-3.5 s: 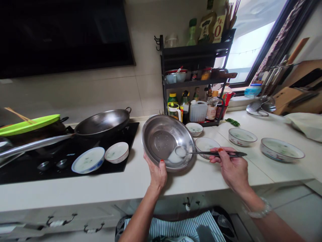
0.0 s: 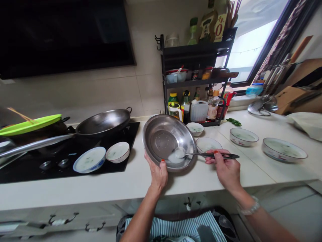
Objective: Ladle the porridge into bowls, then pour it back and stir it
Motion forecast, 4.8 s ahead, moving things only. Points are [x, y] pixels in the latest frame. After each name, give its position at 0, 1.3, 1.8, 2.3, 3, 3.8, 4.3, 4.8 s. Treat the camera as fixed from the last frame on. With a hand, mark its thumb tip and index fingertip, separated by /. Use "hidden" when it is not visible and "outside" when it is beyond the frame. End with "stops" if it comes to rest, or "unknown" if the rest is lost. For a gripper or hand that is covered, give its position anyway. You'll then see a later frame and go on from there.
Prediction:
long-handled metal ladle: [205, 155] [208, 154] [220, 149] [240, 151] [227, 152] [206, 155] stops
right hand: [215, 150]/[212, 153] [219, 149]/[217, 151] [233, 144]/[234, 147] [247, 152]/[244, 150] [241, 151]/[238, 151] [216, 150]/[214, 152] [218, 151]/[216, 153] [219, 150]/[218, 152]

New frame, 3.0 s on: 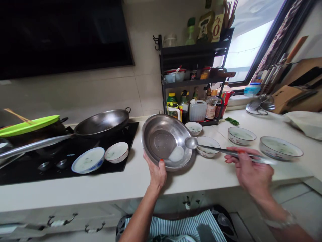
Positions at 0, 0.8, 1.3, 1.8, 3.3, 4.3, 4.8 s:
long-handled metal ladle: [224, 151] [204, 154] [205, 154] [206, 154] [207, 153] [237, 146] [233, 153]
right hand: [238, 150]/[235, 149] [214, 149]/[212, 151] [216, 150]/[214, 152] [217, 149]/[216, 151] [218, 148]/[218, 150] [249, 143]/[247, 144] [243, 161]/[239, 156]

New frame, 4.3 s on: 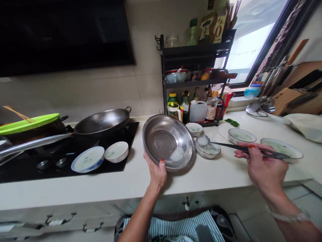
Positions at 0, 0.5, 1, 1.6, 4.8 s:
long-handled metal ladle: [237, 147] [234, 155] [206, 154] [204, 155] [264, 163]
right hand: [249, 144]/[247, 145] [243, 162]/[239, 157] [215, 157]/[211, 155] [213, 150]/[212, 152] [274, 172]/[271, 166]

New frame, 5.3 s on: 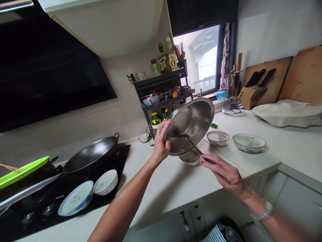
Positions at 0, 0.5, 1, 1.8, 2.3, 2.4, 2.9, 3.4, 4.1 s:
stainless steel basin: [189, 126] [188, 126] [183, 126] [180, 124] [173, 123] [171, 123] [167, 124] [162, 126] [150, 142]
long-handled metal ladle: [202, 155] [207, 165] [205, 169] [205, 168] [205, 169] [206, 167] [206, 163] [206, 165] [207, 160]
left hand: [166, 140]/[170, 121] [165, 140]/[170, 122] [162, 140]/[164, 121] [160, 139]/[161, 120] [156, 138]/[154, 122] [155, 138]/[153, 123] [153, 140]/[149, 126] [150, 143]/[146, 133] [139, 162]/[134, 154]
right hand: [213, 168]/[202, 165] [221, 182]/[209, 178] [223, 187]/[210, 183] [225, 187]/[212, 183] [223, 188]/[211, 183] [223, 186]/[212, 180] [216, 178]/[210, 170] [221, 177]/[213, 171] [225, 158]/[223, 156]

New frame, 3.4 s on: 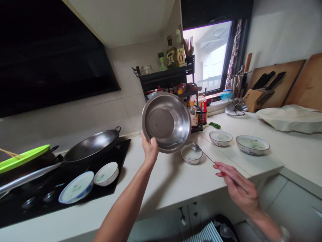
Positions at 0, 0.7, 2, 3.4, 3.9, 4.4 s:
stainless steel basin: [167, 122] [153, 137] [150, 158] [153, 156] stops
long-handled metal ladle: [214, 163] [209, 160] [192, 173] [137, 170] [109, 145] [109, 145]
left hand: [153, 138]/[150, 128] [141, 156]/[137, 148] [138, 169]/[134, 164] [105, 197]/[111, 193] [67, 204]/[72, 205] [66, 193]/[80, 194]
right hand: [224, 176]/[218, 169] [230, 157]/[228, 156] [221, 155]/[222, 154] [172, 158]/[176, 157] unknown

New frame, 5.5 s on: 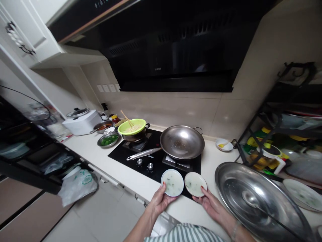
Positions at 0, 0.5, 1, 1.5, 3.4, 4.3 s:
blue-and-white ceramic bowl: [172, 183] [172, 184] [171, 185] [171, 185] [172, 137] [179, 133]
white bowl with dark rim: [195, 184] [204, 192] [204, 191] [204, 193] [192, 139] [193, 134]
left hand: [165, 182]/[167, 181] [165, 183]/[167, 182] [165, 184]/[167, 183] [165, 185]/[167, 184] [171, 132]/[166, 133] [178, 143]/[179, 129]
right hand: [200, 187]/[199, 185] [209, 196]/[210, 194] [207, 197]/[209, 195] [209, 199]/[211, 195] [197, 134]/[199, 134] [195, 139]/[192, 129]

